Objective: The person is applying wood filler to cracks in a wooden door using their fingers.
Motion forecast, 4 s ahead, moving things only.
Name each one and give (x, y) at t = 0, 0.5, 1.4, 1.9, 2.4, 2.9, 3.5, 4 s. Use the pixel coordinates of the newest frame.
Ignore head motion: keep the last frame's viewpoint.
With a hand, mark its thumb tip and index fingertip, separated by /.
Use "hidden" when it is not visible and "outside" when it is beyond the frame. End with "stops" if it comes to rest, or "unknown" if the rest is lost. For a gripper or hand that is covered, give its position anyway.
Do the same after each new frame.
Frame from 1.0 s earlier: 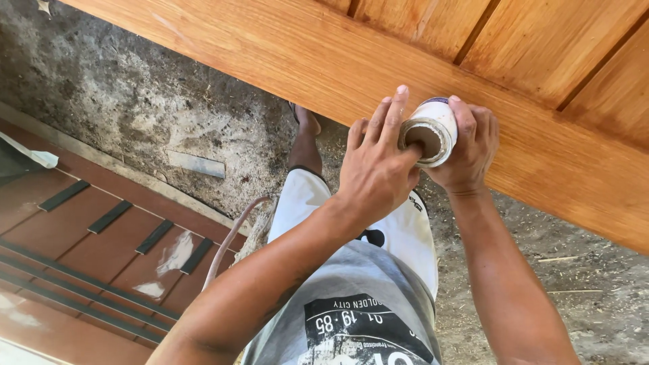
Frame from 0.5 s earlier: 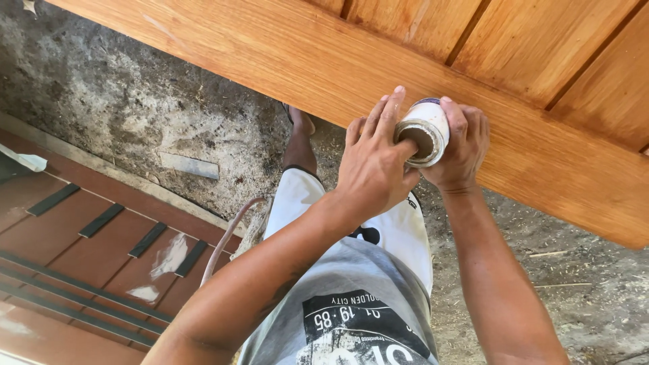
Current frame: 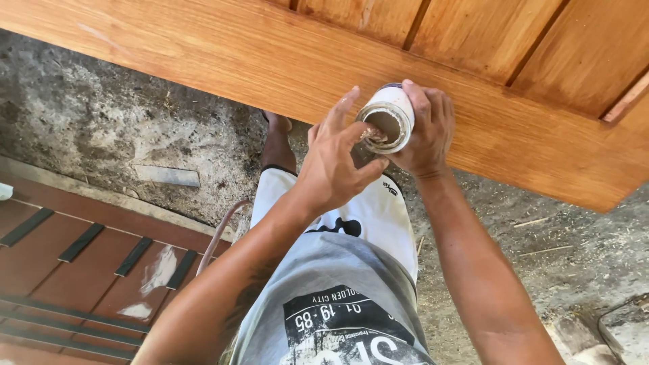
small white can of wood filler: (386, 120) (385, 120) (386, 121) (386, 123) (386, 126) (385, 126) (299, 165) outside
left hand: (383, 166)/(372, 132) (376, 169)/(376, 146) (285, 58)/(258, 11) (296, 58)/(256, 7) (292, 61)/(251, 16) (333, 157)/(282, 96) (331, 223)/(236, 103) unknown
right hand: (363, 126)/(406, 84) (363, 127)/(406, 84) (358, 125)/(404, 84) (360, 126)/(403, 86) (358, 135)/(403, 87) (358, 140)/(397, 94) (296, 182)/(311, 134) (146, 172)/(190, 54)

